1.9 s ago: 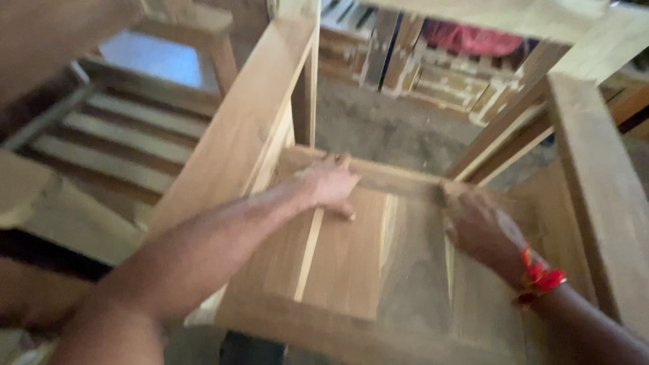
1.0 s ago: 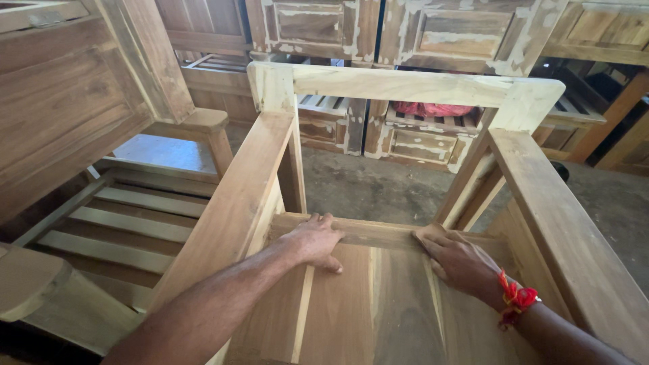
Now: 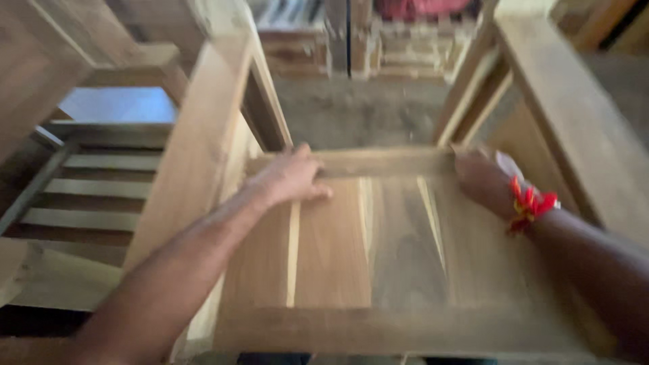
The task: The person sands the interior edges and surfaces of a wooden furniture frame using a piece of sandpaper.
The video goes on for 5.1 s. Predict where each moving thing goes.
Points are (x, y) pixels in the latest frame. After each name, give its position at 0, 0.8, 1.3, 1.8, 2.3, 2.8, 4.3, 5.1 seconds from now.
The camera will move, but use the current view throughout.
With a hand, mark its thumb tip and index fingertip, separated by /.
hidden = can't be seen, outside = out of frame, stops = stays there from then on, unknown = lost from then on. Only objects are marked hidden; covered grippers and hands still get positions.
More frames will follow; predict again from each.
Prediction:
brown sandpaper piece: (462, 151) (471, 133) (465, 135) (438, 136) (428, 136) (452, 132) (448, 131) (454, 128)
left hand: (330, 197)/(324, 170) (325, 177)/(311, 154) (328, 177)/(316, 155) (322, 174)/(311, 150) (321, 176)/(310, 150) (323, 175)/(312, 150) (323, 179)/(309, 151) (325, 180)/(310, 148)
right hand: (466, 173)/(465, 172) (477, 155)/(478, 159) (471, 158)/(470, 155) (450, 157)/(438, 144) (437, 156)/(435, 148) (461, 152)/(453, 143) (458, 150)/(437, 129) (466, 150)/(460, 141)

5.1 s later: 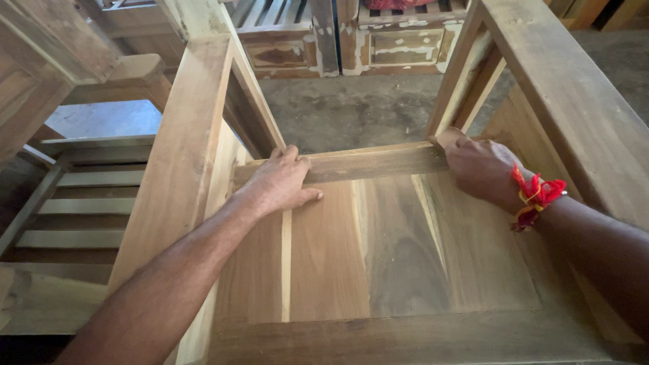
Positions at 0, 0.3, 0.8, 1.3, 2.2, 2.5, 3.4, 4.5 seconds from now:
brown sandpaper piece: (449, 138) (475, 144) (463, 138) (438, 141) (441, 137) (421, 144) (461, 136) (462, 136)
right hand: (463, 159)/(456, 150) (476, 168)/(477, 166) (469, 165)/(467, 159) (459, 168)/(455, 165) (456, 158)/(435, 147) (452, 164)/(440, 157) (469, 162)/(456, 152) (460, 155)/(444, 141)

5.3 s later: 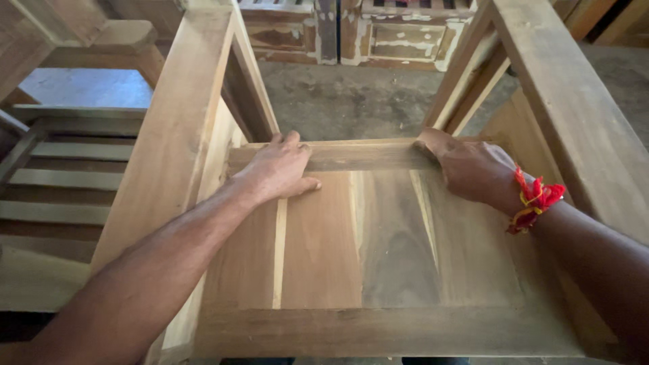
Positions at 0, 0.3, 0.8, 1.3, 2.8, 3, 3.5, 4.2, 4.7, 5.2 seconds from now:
brown sandpaper piece: (433, 141) (455, 137) (453, 137) (437, 139) (429, 141) (429, 147) (426, 149) (426, 147) (455, 140) (437, 142)
right hand: (458, 166)/(433, 148) (457, 156)/(440, 141) (466, 161)/(443, 141) (461, 166)/(437, 153) (446, 160)/(419, 146) (454, 174)/(429, 151) (445, 175)/(419, 152) (454, 171)/(420, 151) (463, 164)/(445, 146) (455, 167)/(433, 152)

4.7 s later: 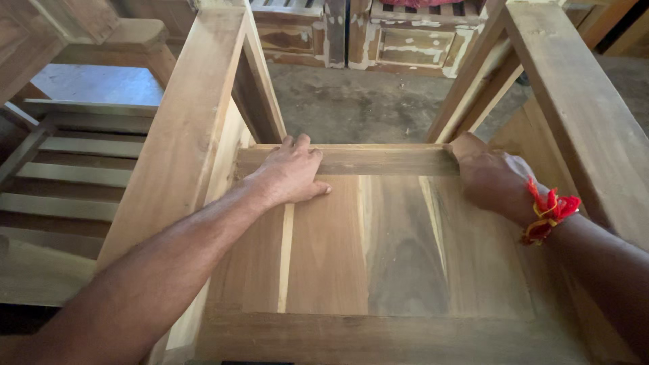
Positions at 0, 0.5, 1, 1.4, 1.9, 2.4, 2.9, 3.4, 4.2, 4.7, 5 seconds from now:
brown sandpaper piece: (465, 145) (447, 147) (453, 145) (447, 149) (468, 147) (466, 146) (481, 141) (459, 139) (459, 147) (442, 152) (429, 150)
right hand: (473, 170)/(455, 152) (465, 173)/(442, 157) (470, 176)/(445, 151) (472, 174)/(451, 165) (475, 175)/(458, 159) (469, 167)/(458, 152) (482, 164)/(471, 149) (476, 169)/(459, 157) (472, 170)/(449, 154) (471, 181)/(464, 181) (457, 177)/(422, 153)

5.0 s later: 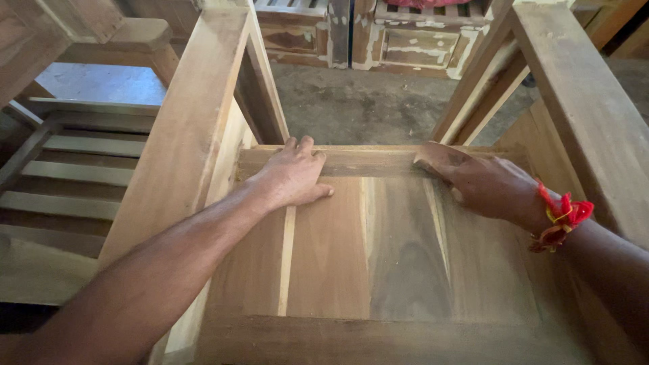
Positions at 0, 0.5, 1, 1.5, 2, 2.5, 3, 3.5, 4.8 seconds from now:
brown sandpaper piece: (434, 156) (442, 160) (443, 158) (472, 153) (463, 147) (441, 152) (457, 149) (456, 149) (491, 157)
right hand: (462, 184)/(426, 159) (478, 187)/(454, 173) (479, 188)/(451, 165) (487, 179)/(467, 161) (475, 176)/(453, 159) (466, 185)/(434, 154) (477, 182)/(456, 153) (477, 183)/(456, 152) (495, 178)/(478, 152)

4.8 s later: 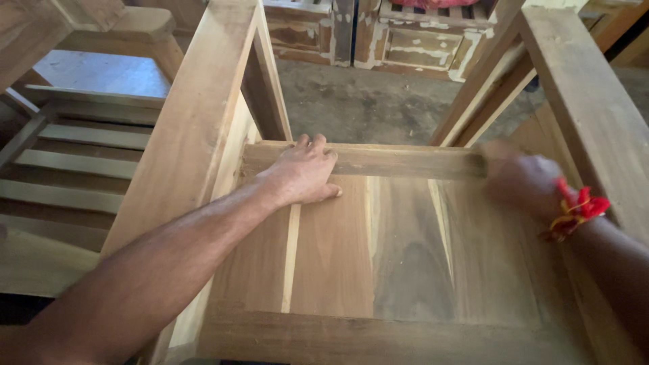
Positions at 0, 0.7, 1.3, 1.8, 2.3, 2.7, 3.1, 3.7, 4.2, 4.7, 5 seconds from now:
brown sandpaper piece: (495, 153) (465, 150) (490, 150) (483, 145) (464, 142) (451, 147) (508, 116) (478, 137) (484, 139) (482, 141) (491, 142)
left hand: (337, 195)/(328, 159) (337, 196)/(327, 158) (335, 196)/(326, 159) (333, 195)/(322, 158) (332, 191)/(321, 156) (333, 189)/(322, 159) (332, 176)/(322, 151) (325, 156)/(317, 139) (322, 156)/(315, 140) (322, 160)/(316, 142) (321, 165)/(313, 146)
right hand: (498, 174)/(482, 148) (481, 183)/(465, 163) (498, 168)/(481, 148) (492, 170)/(475, 147) (483, 177)/(462, 152) (464, 164)/(444, 144) (503, 146)/(488, 127) (484, 166)/(469, 148) (486, 168)/(472, 149) (486, 167)/(473, 149) (494, 167)/(484, 146)

